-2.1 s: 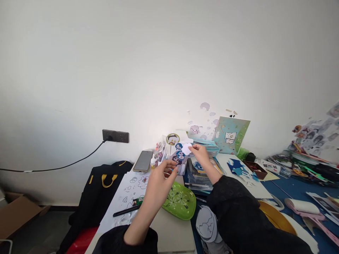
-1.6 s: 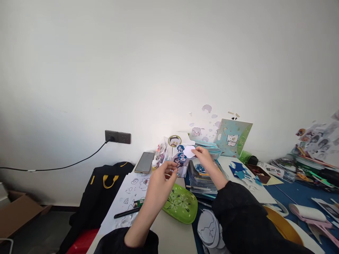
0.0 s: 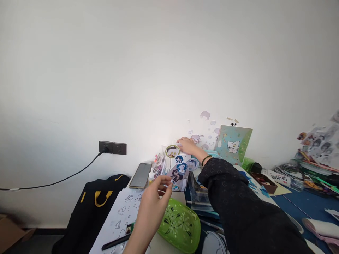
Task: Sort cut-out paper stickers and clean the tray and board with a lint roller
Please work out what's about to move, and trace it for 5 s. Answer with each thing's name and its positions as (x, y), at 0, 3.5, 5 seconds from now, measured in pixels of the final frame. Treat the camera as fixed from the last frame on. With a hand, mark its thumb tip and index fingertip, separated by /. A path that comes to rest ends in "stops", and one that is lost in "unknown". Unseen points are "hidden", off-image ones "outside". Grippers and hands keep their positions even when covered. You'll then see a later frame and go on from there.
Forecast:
left hand: (173, 183)/(172, 182) (147, 229)/(149, 219) unknown
right hand: (177, 147)/(177, 143) outside unknown

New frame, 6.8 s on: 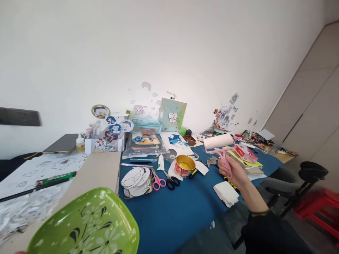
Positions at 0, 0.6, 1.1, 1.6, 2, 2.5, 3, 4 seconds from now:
green floral tray: hidden (71, 198) (60, 208) stops
pink lint roller: (219, 143) (182, 187) (125, 234) outside outside outside (163, 228) (136, 230)
right hand: (225, 155)/(220, 159) (195, 209)/(190, 198) outside/(150, 234) outside outside outside outside outside

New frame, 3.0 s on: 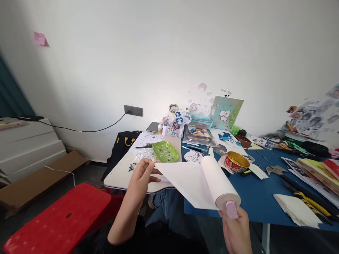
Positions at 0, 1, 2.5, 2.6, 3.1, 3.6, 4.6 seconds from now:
pink lint roller: (219, 183) (203, 175) (240, 163) (238, 164) (230, 170) (224, 173) hidden
white lint roller sheet: (185, 183) (182, 179) (154, 172) (147, 168) (119, 201) (111, 164) (168, 196)
left hand: (156, 162)/(153, 166) (186, 184)/(213, 172) (152, 185)/(159, 181) (145, 185)/(154, 174) (112, 184)/(112, 195) (106, 161)/(107, 156) (172, 193)/(160, 187)
right hand: (217, 200)/(214, 202) (205, 198)/(200, 195) (236, 184)/(227, 177) (235, 185)/(226, 177) (226, 190)/(217, 182) (221, 192)/(212, 184) unknown

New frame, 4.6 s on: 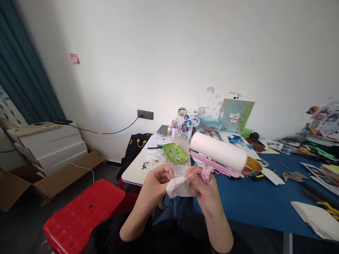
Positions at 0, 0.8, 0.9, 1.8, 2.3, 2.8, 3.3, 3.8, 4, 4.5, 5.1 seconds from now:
pink lint roller: hidden (252, 167) (248, 167) (207, 176) (217, 182) (213, 175) (209, 170) (235, 165) (232, 172) (239, 180) (231, 173)
white lint roller sheet: (179, 186) (152, 153) (153, 153) (152, 157) stops
left hand: (182, 185)/(172, 179) (146, 148)/(144, 150) (146, 147)/(144, 149) (190, 172)/(191, 157) (198, 181)/(202, 169) (190, 178)/(199, 174) (170, 158)/(175, 155) (183, 170)/(189, 167) (187, 173)/(190, 166) (190, 178)/(194, 171) (186, 184)/(189, 182)

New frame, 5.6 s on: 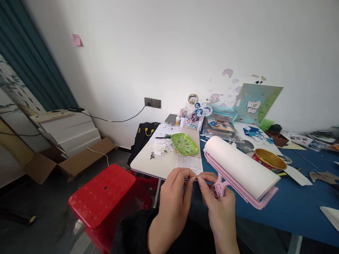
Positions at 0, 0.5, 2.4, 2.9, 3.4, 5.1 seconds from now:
pink lint roller: (240, 170) (224, 163) (220, 172) (218, 175) (216, 175) (211, 186)
white lint roller sheet: (159, 147) (159, 147) (153, 152) (155, 151) hidden (159, 149)
left hand: (193, 180)/(197, 182) (150, 154)/(150, 157) (157, 145)/(155, 143) (161, 141)/(159, 140) unknown
right hand: (200, 178)/(198, 179) (197, 174)/(196, 175) (202, 186)/(197, 188) (201, 191)/(198, 193) (200, 191)/(197, 194) (206, 198)/(212, 214)

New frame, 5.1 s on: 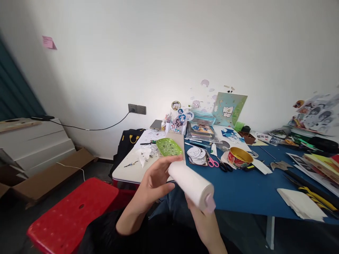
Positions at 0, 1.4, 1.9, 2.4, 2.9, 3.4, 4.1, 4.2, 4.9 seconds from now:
green floral tray: (168, 147) (171, 147) (179, 164) (177, 195) (182, 202) (181, 202) (184, 197) (182, 198) (189, 196)
pink lint roller: (191, 184) (217, 183) (225, 170) (202, 183) (175, 198) (192, 201) (189, 208) (191, 207) (199, 198)
left hand: (175, 182)/(178, 162) (167, 150)/(163, 151) (167, 167)/(166, 162) (161, 179)/(180, 176) (164, 177)/(189, 178) (168, 176)/(194, 177) (168, 173)/(197, 178) (168, 172)/(198, 177) (174, 170)/(203, 174)
right hand: (186, 195)/(192, 210) (215, 194)/(216, 207) (211, 183)/(206, 180) unknown

